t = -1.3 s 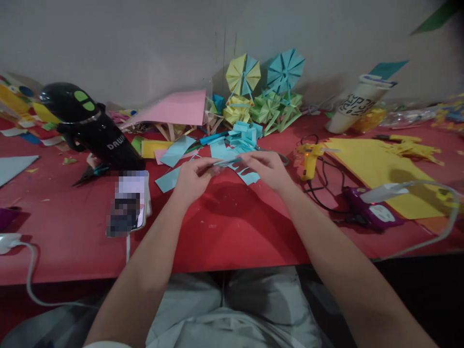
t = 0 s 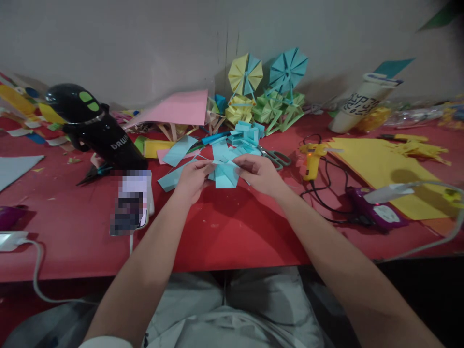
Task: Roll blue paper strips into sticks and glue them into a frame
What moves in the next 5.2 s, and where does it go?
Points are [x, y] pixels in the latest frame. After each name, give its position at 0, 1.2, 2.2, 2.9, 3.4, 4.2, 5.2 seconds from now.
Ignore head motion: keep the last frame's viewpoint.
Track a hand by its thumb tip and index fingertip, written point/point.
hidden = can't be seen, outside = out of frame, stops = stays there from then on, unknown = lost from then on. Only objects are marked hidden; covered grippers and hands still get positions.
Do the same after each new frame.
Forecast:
left hand: [222, 163]/[218, 165] [229, 176]/[229, 165] [226, 169]/[224, 164] [218, 169]/[223, 162] [221, 168]/[223, 163] [227, 168]/[223, 162] [221, 164]/[219, 158]

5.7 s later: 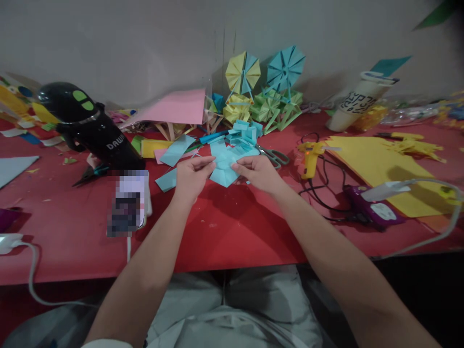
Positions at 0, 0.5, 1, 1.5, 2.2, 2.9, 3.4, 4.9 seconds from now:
small folded light-blue paper: [224, 172] [222, 170] [220, 168] [222, 169] [230, 171] [230, 171] [230, 174] [221, 182]
left hand: [218, 163]/[216, 158] [216, 162]/[212, 156] [212, 160]/[209, 155] [215, 161]/[213, 155] [223, 167]/[219, 159] [232, 169]/[223, 167] [231, 171]/[222, 166] [227, 173]/[218, 167]
right hand: [227, 166]/[233, 173] [227, 171]/[233, 173] [229, 170]/[236, 178] [229, 166]/[240, 175] [233, 158]/[240, 168] [231, 158]/[238, 168] [225, 169]/[249, 174] [224, 180]/[232, 183]

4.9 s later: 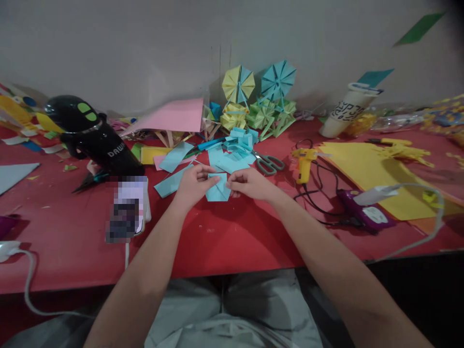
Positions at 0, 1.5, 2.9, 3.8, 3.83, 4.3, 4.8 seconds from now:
small folded light-blue paper: [218, 188] [222, 186] [224, 179] stops
right hand: [222, 186]/[229, 189] [228, 179]/[226, 179] [223, 178]/[234, 178] [224, 180]/[237, 180] stops

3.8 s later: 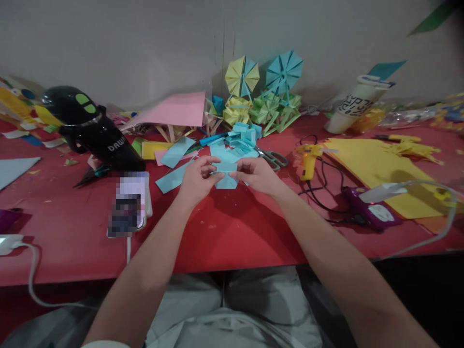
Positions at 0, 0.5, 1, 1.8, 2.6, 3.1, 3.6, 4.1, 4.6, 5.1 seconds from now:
small folded light-blue paper: [226, 176] [225, 176] [226, 175] [225, 170] [224, 166] [221, 171] [222, 170] stops
right hand: [226, 175]/[239, 176] [225, 175]/[239, 179] [225, 173]/[238, 178] [232, 173]/[223, 171] [235, 169]/[223, 171] [227, 174]/[222, 176] [228, 172]/[228, 172] [232, 170]/[226, 173] [229, 167]/[230, 169] [227, 170]/[228, 171]

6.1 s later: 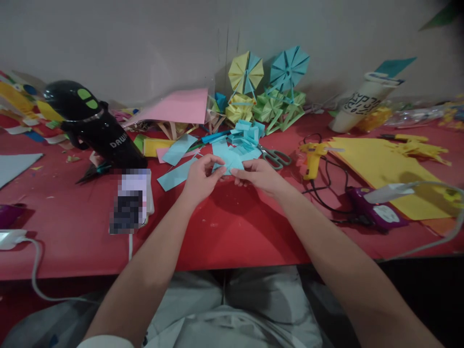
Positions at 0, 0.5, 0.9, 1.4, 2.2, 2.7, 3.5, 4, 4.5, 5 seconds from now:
left hand: [227, 168]/[223, 166] [233, 169]/[218, 159] [235, 173]/[222, 165] [231, 173]/[222, 165] [230, 170]/[224, 169] [231, 169]/[221, 167] [230, 171]/[225, 163] [233, 174]/[228, 162] [237, 178]/[229, 164] [231, 174]/[224, 155]
right hand: [226, 172]/[236, 180] [227, 171]/[239, 179] [228, 171]/[240, 181] [225, 173]/[235, 181] [225, 169]/[237, 177] [222, 174]/[242, 176] [226, 169]/[234, 175] [229, 167]/[235, 173] [228, 168]/[235, 173] [231, 164]/[240, 173]

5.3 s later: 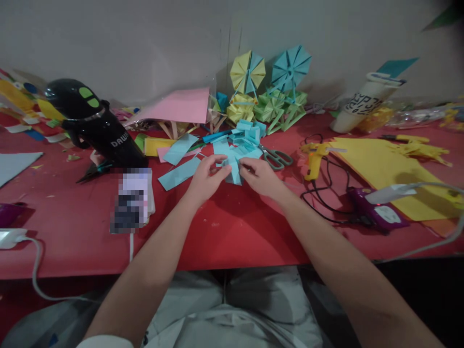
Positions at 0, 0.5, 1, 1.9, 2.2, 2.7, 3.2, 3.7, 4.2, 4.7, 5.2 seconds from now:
small folded light-blue paper: [233, 168] [234, 178] [238, 187] [241, 175] [240, 174] [237, 174] [227, 170] [228, 173] [229, 170] [231, 174] [228, 177]
left hand: [232, 168]/[230, 161] [233, 168]/[229, 173] [236, 180]/[231, 183] [237, 174]/[234, 167] [238, 174]/[236, 166] [233, 169]/[233, 166] [224, 163]/[225, 162] [227, 166]/[226, 166] [226, 167]/[226, 166] [226, 169]/[228, 168] [223, 169]/[226, 171]
right hand: [239, 170]/[247, 175] [236, 171]/[237, 179] [233, 177]/[237, 184] [238, 160]/[245, 170] [237, 159]/[244, 170] [237, 157]/[241, 169] [233, 168]/[235, 167] [231, 170]/[235, 171] [231, 167]/[232, 170] [231, 168]/[231, 163] [228, 171]/[229, 172]

